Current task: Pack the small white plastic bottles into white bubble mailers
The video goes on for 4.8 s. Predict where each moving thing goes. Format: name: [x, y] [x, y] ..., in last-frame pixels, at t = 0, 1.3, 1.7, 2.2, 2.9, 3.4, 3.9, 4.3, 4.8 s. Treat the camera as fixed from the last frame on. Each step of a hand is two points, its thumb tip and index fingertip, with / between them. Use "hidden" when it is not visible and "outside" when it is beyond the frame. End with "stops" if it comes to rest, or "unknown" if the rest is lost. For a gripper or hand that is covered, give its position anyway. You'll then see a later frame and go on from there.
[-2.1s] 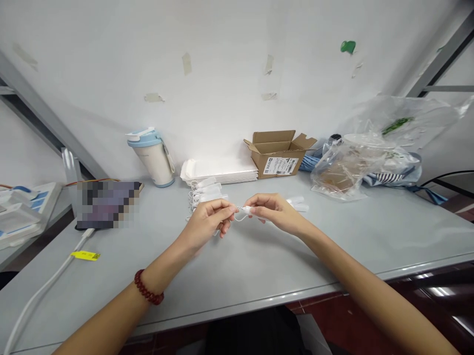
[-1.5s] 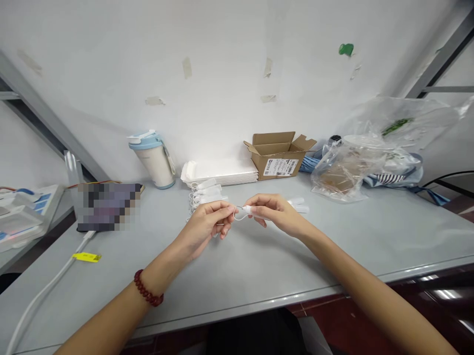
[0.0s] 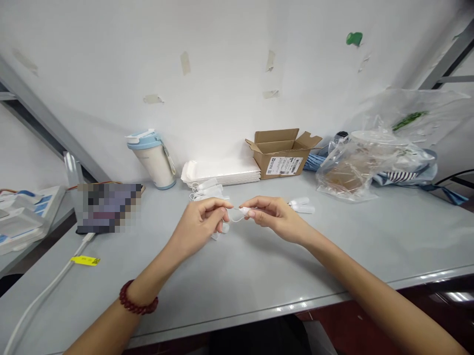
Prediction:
small white plastic bottle with loop: [247, 211] [225, 185] [211, 186] [207, 185] stops
small white plastic bottle with loop: [305, 209] [305, 209] [301, 207] [297, 205] [259, 210] [249, 206] [248, 208] [246, 212] [246, 212]
small white plastic bottle with loop: [301, 201] [301, 201] [297, 201] [295, 201] [259, 202] hidden hidden hidden hidden
left hand: [231, 209]/[234, 214] [208, 192]/[209, 194] [196, 189]/[198, 190] [192, 188]/[196, 187] [225, 209]/[232, 207] [233, 208]/[237, 207] [230, 200]/[236, 208] [234, 206]/[240, 208] [234, 205]/[239, 210]
right hand: [248, 212]/[241, 214] [257, 199]/[256, 192] [284, 205]/[284, 195] [304, 213]/[292, 202] [263, 210]/[260, 210] [247, 213]/[244, 212] [245, 215]/[249, 216] [243, 220]/[249, 221] [243, 220]/[250, 222]

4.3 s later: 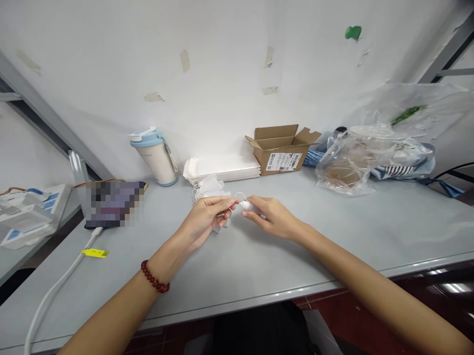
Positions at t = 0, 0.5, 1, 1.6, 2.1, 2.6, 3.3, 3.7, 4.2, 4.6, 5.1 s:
small white plastic bottle with loop: [247, 205] [247, 205] [247, 207] [246, 207] [249, 205] [249, 207] [249, 214] [247, 212] [249, 215] [214, 197] [215, 206]
left hand: [235, 200]/[241, 202] [235, 199]/[240, 204] [236, 199]/[239, 207] [236, 199]/[239, 210] [238, 203]/[243, 209] [238, 206]/[241, 214] [239, 213]/[238, 226] [234, 211]/[235, 214] [239, 214]/[240, 219] [196, 197]/[195, 199] [200, 212]/[198, 213]
right hand: [243, 213]/[249, 214] [243, 213]/[250, 215] [243, 215]/[251, 216] [244, 213]/[251, 215] [246, 212]/[256, 215] [246, 215]/[254, 217] [246, 222]/[255, 225] [243, 221]/[252, 223] [243, 222]/[256, 226] [257, 203]/[258, 196] [261, 208]/[258, 201]

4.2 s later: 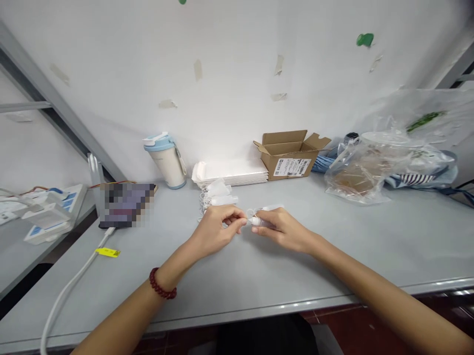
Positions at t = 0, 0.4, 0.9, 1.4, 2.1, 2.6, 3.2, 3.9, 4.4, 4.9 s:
small white plastic bottle with loop: [257, 221] [222, 202] [222, 210] [224, 210] hidden hidden hidden hidden hidden hidden
small white plastic bottle with loop: [271, 207] [271, 207] [268, 210] [264, 202] [258, 203] [257, 207] [260, 206] [259, 206] [259, 207] [256, 211]
left hand: [246, 220]/[248, 225] [205, 201]/[203, 203] [207, 216]/[205, 217] [216, 208]/[208, 214] [237, 213]/[240, 215] [240, 211]/[243, 216] [242, 206]/[242, 217] [242, 205]/[239, 219] [242, 207]/[240, 220] [244, 211]/[243, 221]
right hand: [251, 228]/[263, 232] [264, 209]/[265, 202] [268, 214]/[264, 207] [268, 204]/[263, 203] [263, 206]/[254, 201] [262, 208]/[253, 204] [262, 210]/[253, 204] [262, 211]/[253, 204] [262, 211]/[253, 205] [262, 214]/[252, 210]

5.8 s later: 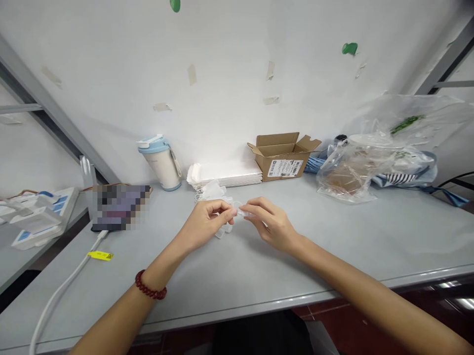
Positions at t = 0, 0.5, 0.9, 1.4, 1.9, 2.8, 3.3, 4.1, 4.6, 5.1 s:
small white plastic bottle with loop: [244, 212] [236, 211] [216, 192] [212, 190] [212, 190] [212, 190] hidden hidden hidden hidden
white bubble mailer: [224, 170] [224, 170] [224, 170] [224, 170] [224, 170] [221, 172] [229, 174] [278, 192] [280, 195] [276, 195]
left hand: [237, 210]/[234, 222] [229, 204]/[227, 213] [205, 188]/[203, 195] [191, 182]/[197, 192] [193, 183]/[199, 192] [183, 179]/[190, 184] [190, 185]/[185, 188] [204, 184]/[207, 182] [205, 191]/[205, 193] [206, 183]/[207, 185]
right hand: [251, 215]/[239, 210] [242, 221]/[235, 208] [255, 203]/[254, 192] [252, 192]/[248, 188] [236, 175]/[236, 176] [237, 173]/[238, 177] [247, 182]/[240, 188] [256, 199]/[253, 172] [256, 200]/[251, 182] [255, 199]/[251, 174]

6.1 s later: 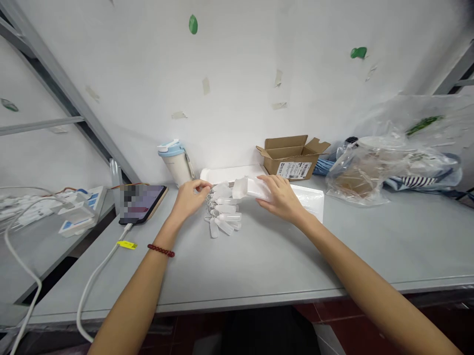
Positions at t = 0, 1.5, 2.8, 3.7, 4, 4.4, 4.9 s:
left hand: [209, 187]/[212, 188] [228, 190]/[227, 192] [214, 201]/[212, 204] [208, 181]/[207, 183] [215, 182]/[213, 185] [219, 184]/[218, 187] [232, 194]/[232, 192]
right hand: [258, 198]/[255, 180] [257, 199]/[255, 182] [257, 196]/[256, 176] [256, 199]/[254, 180] [256, 199]/[253, 180] [255, 199]/[252, 180] [250, 204]/[246, 185]

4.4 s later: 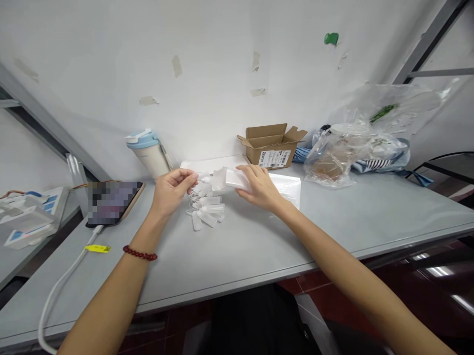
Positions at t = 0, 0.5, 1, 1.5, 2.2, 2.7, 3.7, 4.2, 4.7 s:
white bubble mailer: [258, 185] [255, 187] [252, 190] [246, 187] [259, 180] [264, 188] [264, 181] [266, 182] [278, 177]
white bubble mailer: [212, 165] [212, 165] [212, 165] [212, 165] [212, 165] [212, 165] [212, 166] [216, 162] [239, 170]
left hand: [198, 175]/[197, 178] [213, 184]/[213, 183] [219, 189]/[224, 184] [205, 174]/[207, 170] [222, 189]/[225, 188] [231, 190]/[232, 181] [221, 169]/[225, 169] [220, 165]/[223, 164] [242, 203]/[248, 185]
right hand: [238, 188]/[234, 170] [232, 193]/[227, 175] [230, 197]/[225, 176] [239, 188]/[226, 180] [234, 182]/[233, 180] [245, 196]/[246, 176] [252, 193]/[254, 176] [244, 186]/[252, 167] [249, 188]/[243, 174]

